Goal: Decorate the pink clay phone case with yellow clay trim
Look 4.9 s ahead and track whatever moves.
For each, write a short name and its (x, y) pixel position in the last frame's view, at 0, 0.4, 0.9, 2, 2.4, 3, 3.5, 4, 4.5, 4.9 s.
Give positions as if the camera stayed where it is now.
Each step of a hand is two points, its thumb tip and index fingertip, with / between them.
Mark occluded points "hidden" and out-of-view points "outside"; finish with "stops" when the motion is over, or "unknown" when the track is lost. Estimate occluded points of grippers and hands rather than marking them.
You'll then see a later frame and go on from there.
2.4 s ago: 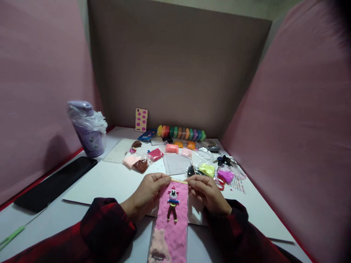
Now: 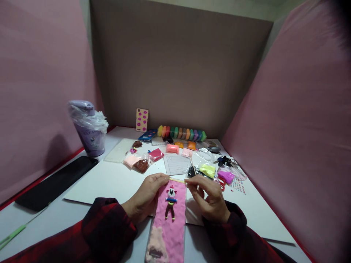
left hand: (174, 177)/(170, 184) (172, 175)/(178, 183) (173, 176)/(180, 184) (173, 175)/(179, 182) (172, 175)/(180, 180) (172, 174)/(178, 183) (173, 176)/(180, 181) stops
right hand: (191, 187)/(185, 185) (190, 187)/(184, 184) (189, 188)/(184, 187) (194, 189)/(186, 181) (192, 191)/(183, 184) (192, 194)/(182, 186) (193, 191)/(183, 183) (185, 183)/(186, 190) (186, 179)/(188, 192) (188, 178)/(189, 191)

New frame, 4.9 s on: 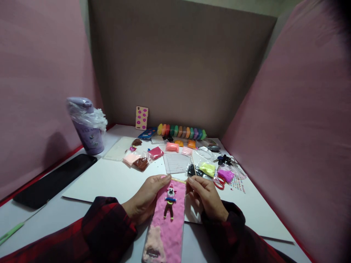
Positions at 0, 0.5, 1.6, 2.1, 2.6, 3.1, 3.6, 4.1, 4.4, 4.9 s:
pink clay-covered phone case: (167, 221) (167, 221) (172, 220) (176, 218) (173, 220) stops
thin wooden stick: (194, 166) (194, 167) (194, 166) (194, 165) (193, 166) (199, 174) stops
left hand: (174, 176)/(182, 181) (173, 176)/(182, 183) (172, 175)/(171, 179) (171, 175)/(171, 178) (165, 175)/(168, 176) (157, 164)/(159, 172) (160, 164)/(161, 175) (158, 164)/(160, 171) (164, 172)/(162, 183) (164, 168)/(159, 182)
right hand: (187, 177)/(189, 189) (186, 179)/(188, 190) (186, 178)/(190, 190) (188, 176)/(191, 188) (196, 172)/(193, 178) (214, 166)/(213, 169) (208, 169)/(207, 170) (210, 168)/(209, 168) (215, 164)/(213, 165) (224, 157)/(222, 157)

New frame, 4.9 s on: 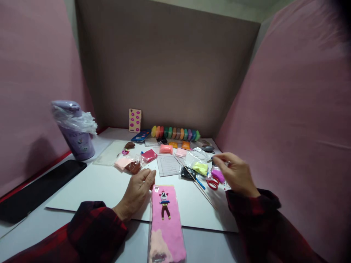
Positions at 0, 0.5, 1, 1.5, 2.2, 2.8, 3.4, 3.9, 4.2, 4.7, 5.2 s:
bag of yellow clay: (200, 168) (196, 165) (190, 178) (183, 188) (183, 190) (175, 176) (187, 167) (193, 169) (195, 171) (191, 174) (191, 177)
left hand: (156, 172)/(151, 187) (158, 172)/(154, 187) (167, 183)/(171, 181) (171, 189)/(172, 199) (172, 193)/(170, 196) (173, 178)/(170, 183) (188, 178)/(190, 181) (193, 181)/(193, 182) (188, 181)/(191, 183) (189, 184)/(190, 189) (184, 179)/(183, 182)
right hand: (216, 158)/(214, 158) (201, 169)/(198, 164) (199, 178)/(190, 179) (192, 188)/(183, 190) (190, 190)/(184, 192) (192, 178)/(190, 171) (193, 179)/(191, 182) (195, 180)/(194, 185) (194, 183)/(191, 188) (193, 183)/(194, 191) (185, 191)/(191, 167)

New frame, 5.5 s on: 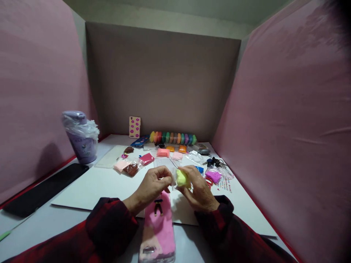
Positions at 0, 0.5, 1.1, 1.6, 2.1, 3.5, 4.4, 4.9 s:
left hand: (174, 179)/(172, 182) (174, 179)/(175, 180) (178, 185)/(178, 187) (177, 185)/(177, 188) (175, 185)/(177, 189) (162, 165)/(162, 172) (176, 180)/(173, 185) (175, 184)/(173, 187)

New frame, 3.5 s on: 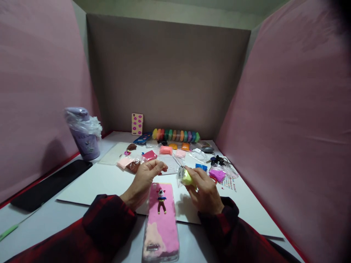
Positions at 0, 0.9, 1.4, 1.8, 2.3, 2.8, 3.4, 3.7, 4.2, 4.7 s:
bag of yellow clay: (186, 178) (185, 180) (184, 181) (184, 182) (182, 182) (183, 181) (183, 181) (183, 181) (190, 174) (207, 164)
left hand: (165, 163)/(166, 170) (180, 179)/(177, 184) (179, 182)/(177, 185) (178, 185)/(176, 189) (177, 184)/(175, 189) (177, 177)/(174, 184) (176, 176)/(172, 186) (177, 184)/(173, 189) (172, 175)/(173, 176) (164, 164)/(160, 171)
right hand: (190, 181)/(184, 167) (187, 183)/(183, 169) (186, 182)/(182, 170) (187, 182)/(182, 170) (185, 184)/(181, 171) (186, 185)/(180, 171) (187, 186)/(181, 171) (187, 186)/(181, 171) (193, 178)/(189, 167) (208, 166)/(206, 163)

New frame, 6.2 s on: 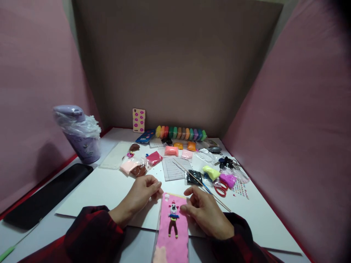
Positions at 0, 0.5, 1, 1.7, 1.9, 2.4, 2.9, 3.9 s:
left hand: (164, 181)/(160, 190) (168, 189)/(163, 196) (166, 181)/(162, 189) (163, 177)/(160, 187) (164, 179)/(159, 188) (163, 180)/(159, 189) (166, 184)/(162, 189) (164, 184)/(166, 186)
right hand: (185, 206)/(185, 198) (183, 201)/(184, 200) (177, 193)/(179, 196) (177, 189)/(178, 192) (178, 189)/(178, 191) (179, 188)/(179, 191) (180, 188)/(179, 190) (181, 185)/(184, 190)

